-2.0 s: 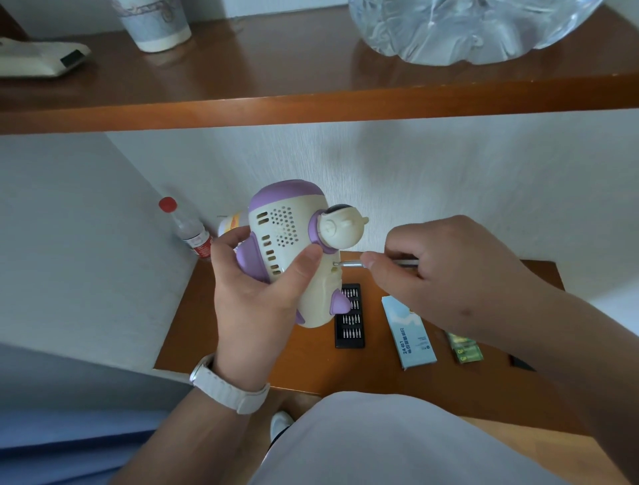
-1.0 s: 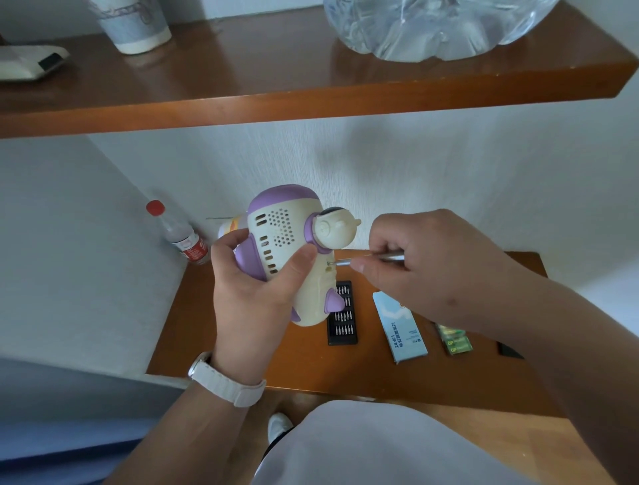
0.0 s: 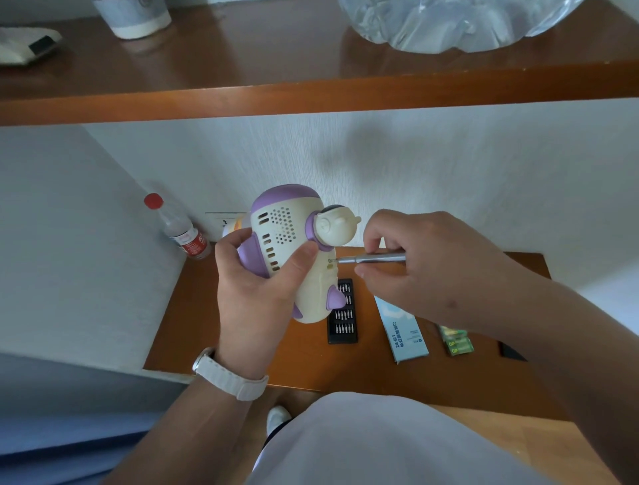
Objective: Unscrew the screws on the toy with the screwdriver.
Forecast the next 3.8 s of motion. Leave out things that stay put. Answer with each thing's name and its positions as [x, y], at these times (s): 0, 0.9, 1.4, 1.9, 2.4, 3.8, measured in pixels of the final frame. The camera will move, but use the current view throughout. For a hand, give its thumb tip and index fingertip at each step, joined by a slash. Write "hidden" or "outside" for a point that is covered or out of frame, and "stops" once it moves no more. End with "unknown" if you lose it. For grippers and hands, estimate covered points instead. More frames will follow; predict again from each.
white and purple toy: [293, 251] [213, 246] [186, 256] [183, 262] [183, 266] [251, 230]
silver screwdriver: [382, 258] [252, 248] [266, 281] [300, 301] [305, 304] [297, 314]
white battery cover with purple fin: [332, 289] [241, 280] [206, 285] [199, 289] [200, 292] hidden
left hand: [312, 250]/[261, 228] [217, 244]/[192, 224] [192, 253]/[169, 237] [186, 260]/[172, 245] [193, 265]/[169, 251] [264, 235]/[232, 211]
right hand: [356, 260]/[371, 260] [271, 256]/[279, 262] [283, 283]/[281, 291] [304, 307]/[308, 314] [313, 311]/[317, 315] [291, 245]/[288, 250]

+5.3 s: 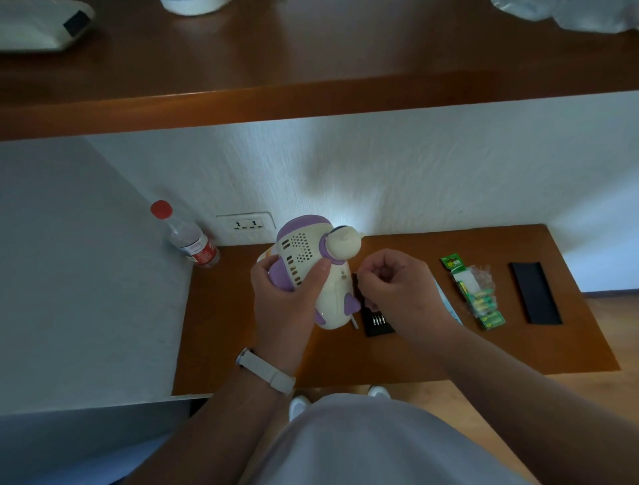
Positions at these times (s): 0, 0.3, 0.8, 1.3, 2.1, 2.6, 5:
white and purple toy: [315, 268] [280, 281] [237, 307] [252, 304] [355, 260] [389, 243] [282, 251]
white battery cover with purple fin: [347, 298] [309, 305] [263, 334] [276, 331] [376, 301] [418, 299] [313, 317]
left hand: [328, 268]/[286, 251] [288, 272]/[251, 266] [236, 303]/[212, 294] [251, 300]/[228, 290] [365, 260]/[319, 235] [401, 266]/[353, 223] [296, 286]/[247, 224]
right hand: [359, 274]/[358, 279] [353, 293]/[355, 295] [332, 308]/[337, 311] [340, 299]/[341, 303] [382, 282]/[372, 243] [407, 277]/[392, 221] unknown

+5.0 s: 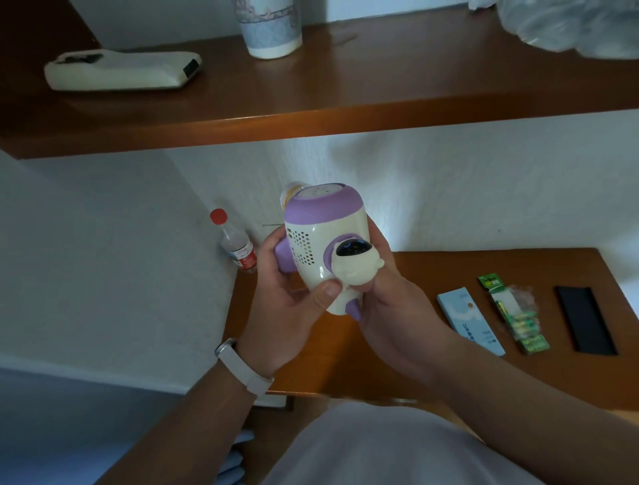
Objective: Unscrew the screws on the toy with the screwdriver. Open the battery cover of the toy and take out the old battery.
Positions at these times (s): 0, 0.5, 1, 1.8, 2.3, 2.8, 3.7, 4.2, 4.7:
white and purple toy: [326, 245] [320, 252] [320, 250] [293, 251] [252, 279] [233, 308] [267, 302] [350, 269] [386, 262]
white battery cover with purple fin: [351, 305] [348, 306] [349, 296] [328, 280] [331, 304] [342, 325] [344, 314] hidden hidden
bunch of green batteries: hidden hidden hidden hidden [278, 305] [252, 334] [285, 329] [366, 306] [406, 299]
left hand: [339, 273]/[297, 223] [342, 277]/[296, 231] [337, 269]/[295, 232] [312, 258]/[277, 247] [262, 287]/[244, 269] [240, 317]/[234, 297] [273, 313]/[259, 292] [360, 287]/[325, 250] [382, 269]/[358, 236]

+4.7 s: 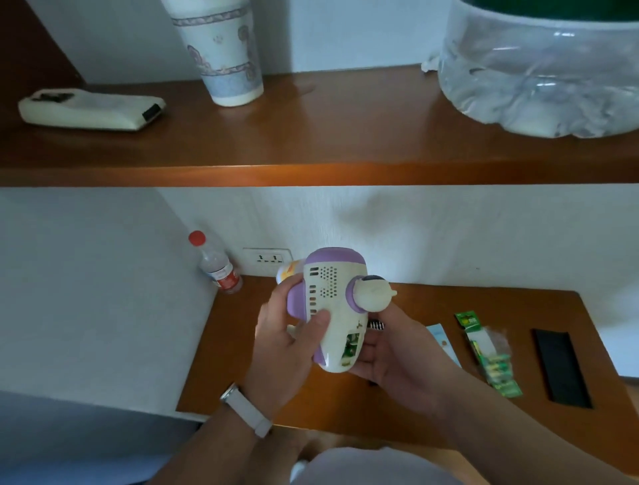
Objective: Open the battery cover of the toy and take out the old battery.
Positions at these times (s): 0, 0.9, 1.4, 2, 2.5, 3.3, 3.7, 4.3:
white and purple toy: [335, 305] [328, 282] [315, 274] [309, 267] [312, 267] [328, 265] [325, 263] [316, 274]
bunch of green batteries: [351, 345] [337, 327] [330, 319] [328, 319] [331, 321] [328, 328] [325, 326] [323, 332]
left hand: [329, 313]/[312, 276] [340, 285]/[300, 240] [337, 284]/[294, 229] [331, 275]/[288, 225] [337, 276]/[290, 221] [354, 290]/[315, 227] [346, 296]/[312, 231] [342, 298]/[297, 241]
right hand: [363, 295]/[341, 298] [346, 282]/[324, 286] [321, 289]/[309, 285] [312, 298]/[305, 285] [319, 298]/[309, 291] [318, 301]/[312, 291] [317, 300]/[308, 289] [313, 294]/[304, 286]

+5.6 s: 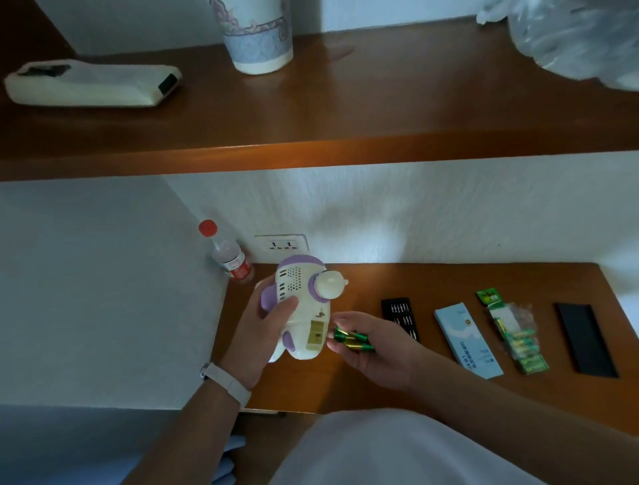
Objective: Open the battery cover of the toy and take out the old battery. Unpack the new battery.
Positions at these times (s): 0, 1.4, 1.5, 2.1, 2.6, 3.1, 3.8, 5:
white and purple toy: [303, 303] [286, 335] stops
bunch of green batteries: [353, 340] [331, 358] [331, 359] [355, 378] [473, 367] [580, 358] [596, 354] outside
light blue cardboard box: [468, 341] [468, 341] [468, 341] [468, 341] [468, 341] [468, 341] [479, 340] [593, 313]
left hand: [296, 299]/[289, 278] [272, 334]/[276, 322] [279, 336]/[275, 323] [272, 352]/[262, 333] [402, 374]/[394, 349] [474, 350]/[452, 328] [496, 327]/[466, 309] [602, 344]/[604, 282]
right hand: [334, 325]/[324, 323] [319, 341]/[316, 343] [320, 342]/[318, 344] [343, 358]/[338, 358] [458, 347]/[449, 348] [565, 336]/[548, 338] [582, 333]/[566, 336] [620, 299]/[594, 304]

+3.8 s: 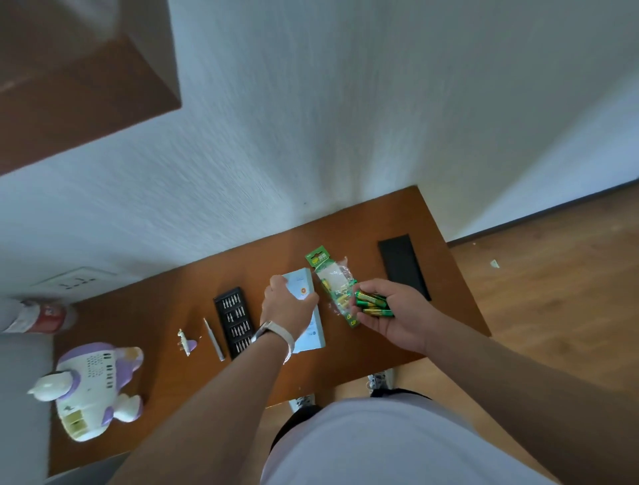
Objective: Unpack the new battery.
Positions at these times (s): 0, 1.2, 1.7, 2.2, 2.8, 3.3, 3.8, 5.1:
bunch of green batteries: [373, 304] [365, 282] [359, 298] [361, 298] [365, 291] [368, 288] [370, 285] [377, 285]
light blue cardboard box: [303, 310] [316, 287] [316, 298] [320, 303] [320, 306] [329, 304] [330, 302] [340, 314]
left hand: [313, 292]/[288, 281] [323, 320]/[322, 249] [316, 325]/[325, 260] [319, 329]/[336, 268] [320, 332]/[343, 274] [326, 330]/[343, 270] [328, 330]/[344, 268] [345, 338]/[355, 267]
right hand: [358, 287]/[350, 292] [340, 263]/[328, 271] [333, 286]/[330, 288] [338, 284]/[333, 289] [335, 293]/[332, 290] [340, 287]/[336, 290] [342, 281]/[335, 283] [361, 287]/[355, 285]

